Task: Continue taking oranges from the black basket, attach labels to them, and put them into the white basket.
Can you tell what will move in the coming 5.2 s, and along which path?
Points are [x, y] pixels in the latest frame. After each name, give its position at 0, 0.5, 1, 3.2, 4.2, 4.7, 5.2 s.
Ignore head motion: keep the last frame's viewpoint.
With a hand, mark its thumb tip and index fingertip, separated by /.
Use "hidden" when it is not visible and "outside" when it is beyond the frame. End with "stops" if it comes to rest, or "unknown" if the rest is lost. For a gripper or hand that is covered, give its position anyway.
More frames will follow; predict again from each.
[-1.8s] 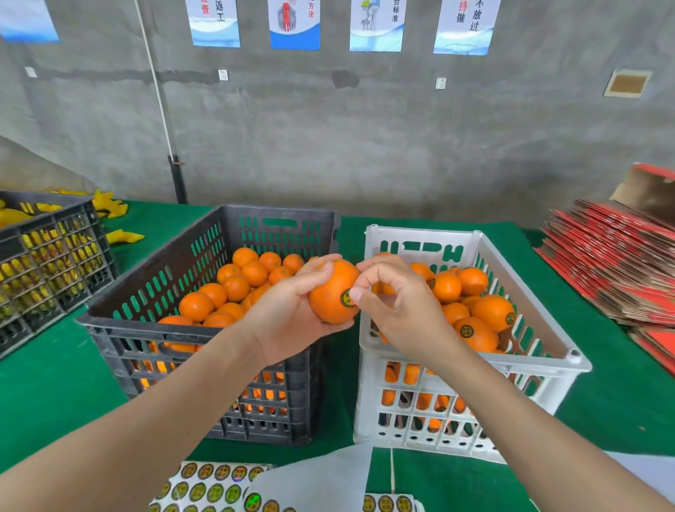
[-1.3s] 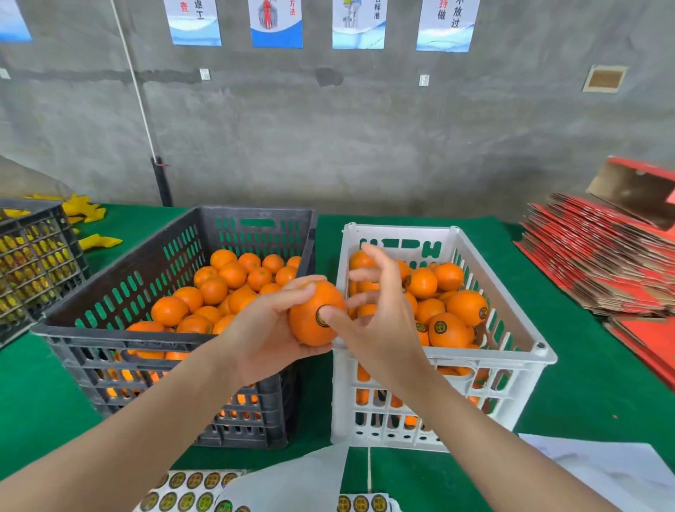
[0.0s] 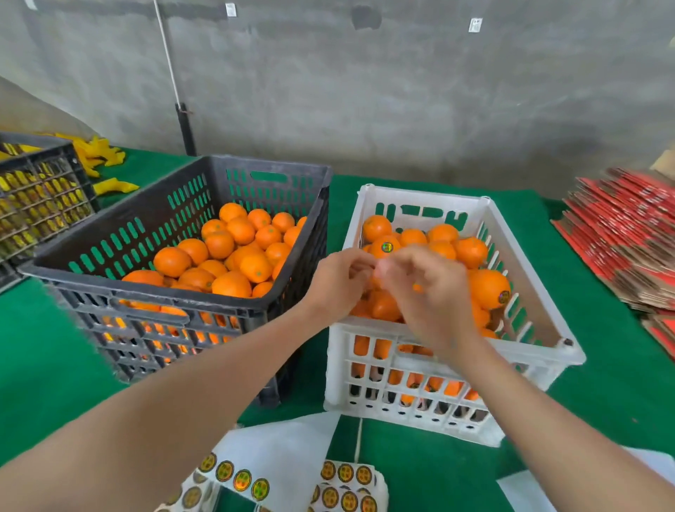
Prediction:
orange: [256, 266] [256, 266] [256, 266] [261, 241] [283, 241] [351, 270] [423, 223]
nearly empty white sticker sheet: [276, 456] [272, 451] [285, 412] [311, 436] stops
round gold sticker: hidden hidden [280, 460] hidden [286, 248] [360, 271] [432, 219]
left hand: [361, 271]/[379, 266] [267, 406]/[279, 389] [279, 444]/[284, 439] [266, 224]/[270, 232] [279, 213]/[307, 218] [347, 233]/[370, 256] [375, 276]/[386, 257]
right hand: [378, 260]/[374, 276] [295, 456]/[298, 440] [308, 422]/[305, 409] [263, 229]/[263, 197] [291, 242]/[295, 242] [323, 294]/[351, 238] [415, 232]/[436, 210]

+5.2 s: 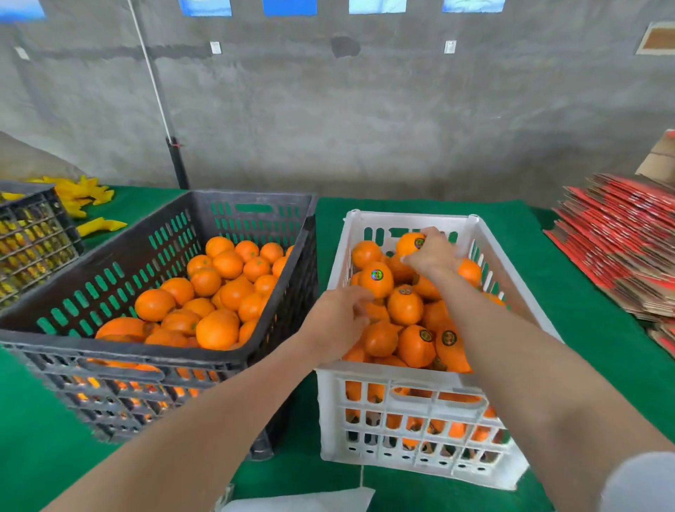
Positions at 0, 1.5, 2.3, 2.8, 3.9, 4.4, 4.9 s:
orange: [411, 247] [402, 262] stops
orange: hidden [250, 319] [250, 319] [250, 319] hidden [237, 273] [205, 267]
nearly empty white sticker sheet: [306, 502] [296, 471] [307, 490] outside [304, 471] stops
round gold sticker: [420, 243] [409, 257] stops
round gold sticker: hidden outside outside [273, 475] [221, 261] [218, 257] [195, 276]
round gold sticker: hidden [255, 511] outside outside hidden hidden hidden
left hand: [363, 310]/[373, 288] [275, 494]/[278, 490] [283, 498]/[279, 500] outside unknown
right hand: [404, 257]/[423, 232] [281, 499]/[282, 484] outside/[279, 511] [293, 463]/[281, 484] [245, 288]/[236, 260] [241, 268]/[234, 265] [223, 270]/[214, 276]

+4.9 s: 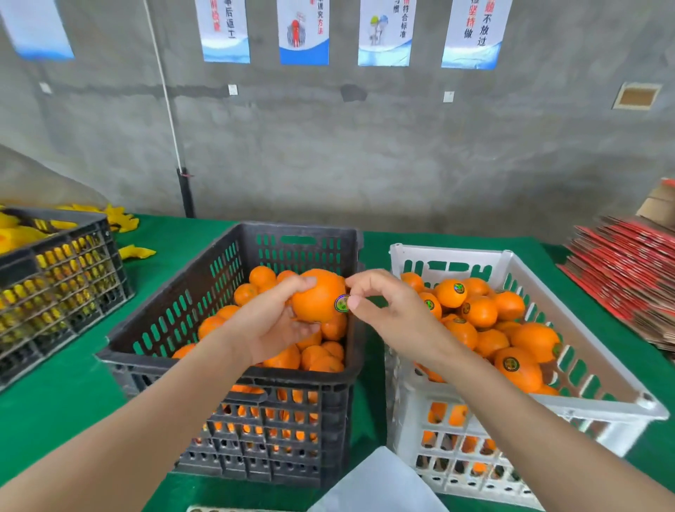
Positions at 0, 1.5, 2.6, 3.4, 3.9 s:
orange: [319, 296] [438, 354] [423, 330] stops
nearly empty white sticker sheet: [380, 487] [380, 487] [380, 487] [376, 509] [377, 464]
round gold sticker: [343, 303] [442, 358] hidden [431, 330] [431, 330]
left hand: [319, 281]/[324, 284] [440, 345]/[432, 327] [415, 321]/[427, 328] [380, 498]/[367, 476] outside
right hand: [343, 298]/[344, 303] [424, 361]/[427, 302] [454, 349]/[447, 350] [412, 483]/[398, 491] outside

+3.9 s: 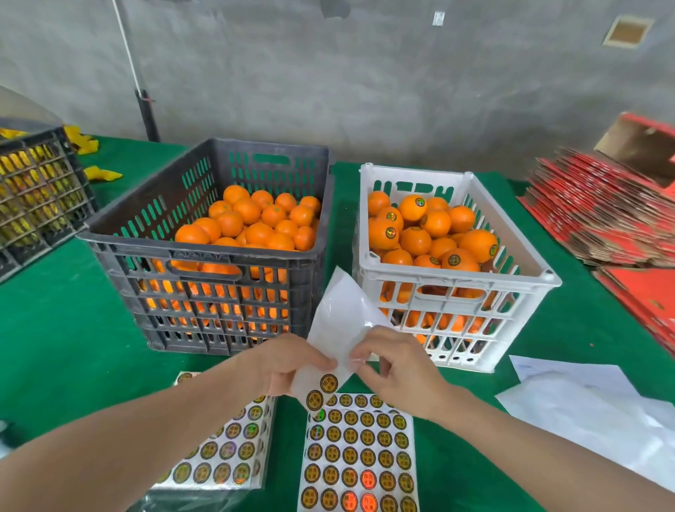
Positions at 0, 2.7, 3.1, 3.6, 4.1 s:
orange: hidden [277, 247] [266, 197] [326, 206] [364, 227]
nearly empty white sticker sheet: [337, 336] [329, 361] stops
round gold sticker: [329, 383] [303, 181] [298, 186] [355, 208] [391, 225]
left hand: [331, 368]/[333, 365] [266, 244]/[285, 215] [268, 212]/[273, 173] [343, 196]/[337, 167] [386, 217]/[390, 209]
right hand: [355, 363]/[349, 361] [309, 199]/[303, 182] [299, 184]/[296, 188] [356, 204]/[359, 203] [392, 216]/[396, 222]

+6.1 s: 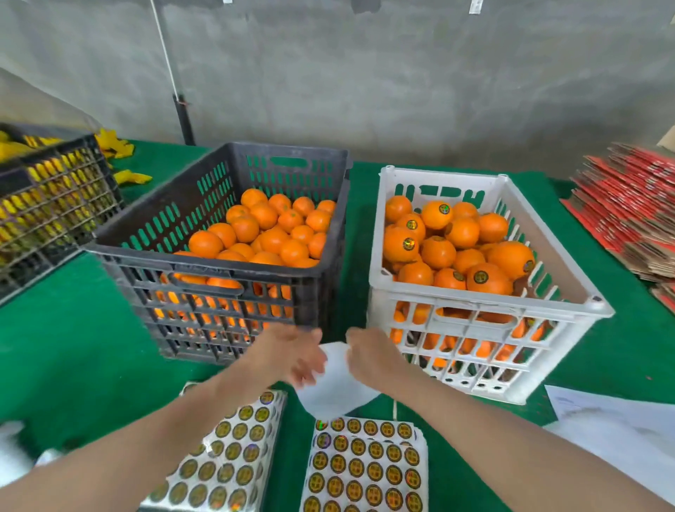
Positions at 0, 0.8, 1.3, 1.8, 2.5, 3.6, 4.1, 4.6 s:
orange: [294, 252] [294, 252] [294, 252] [294, 252] hidden [240, 197] [297, 217] [361, 236]
nearly empty white sticker sheet: [333, 382] [364, 388] [351, 393] [349, 402] [372, 412] stops
round gold sticker: hidden [317, 402] [340, 409] [347, 414] hidden [285, 201] [314, 222] [373, 242]
left hand: [314, 331]/[323, 366] [334, 388]/[336, 396] [343, 403]/[352, 400] [342, 399]/[356, 403] [259, 237]/[263, 255] [239, 228]/[246, 182] [298, 228]/[309, 207] [365, 251]/[360, 222]
right hand: [352, 343]/[350, 347] [403, 406]/[397, 398] [347, 392]/[344, 384] [351, 399]/[347, 403] [265, 222]/[264, 202] [289, 203]/[285, 196] [316, 212]/[315, 218] [375, 231]/[411, 188]

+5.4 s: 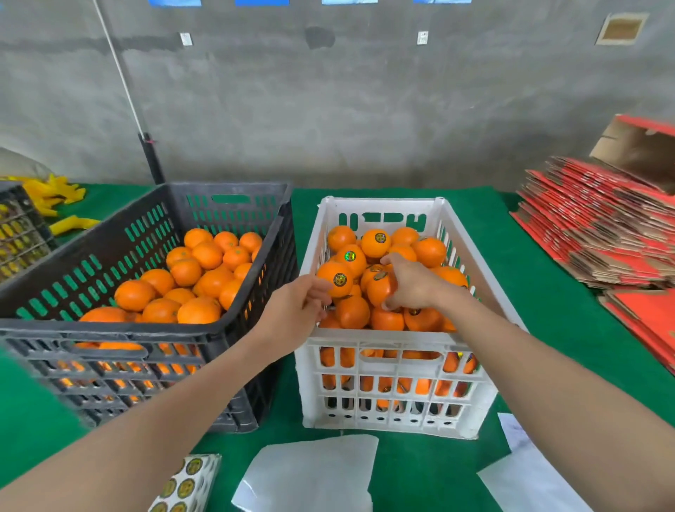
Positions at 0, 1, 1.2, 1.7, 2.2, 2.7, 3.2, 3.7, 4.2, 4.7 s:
nearly empty white sticker sheet: [309, 475] [303, 495] [379, 492] outside outside stops
full sheet of round stickers: outside outside outside outside outside outside [282, 511] [284, 494] [277, 498] [274, 497]
left hand: [307, 296]/[330, 286] [271, 460]/[276, 428] [303, 460]/[310, 442] [326, 472]/[337, 466] [238, 464]/[254, 457] [255, 499]/[267, 473] [277, 429]/[282, 423] [273, 429]/[274, 438] [274, 433]/[266, 436] [273, 430]/[265, 437]
right hand: [381, 309]/[380, 258] [295, 453]/[299, 436] [371, 443]/[369, 415] [491, 469]/[502, 431] outside/[309, 466] [312, 463]/[311, 472] [286, 431]/[284, 422] [272, 439]/[274, 422] [262, 468]/[268, 463] [269, 430]/[272, 434]

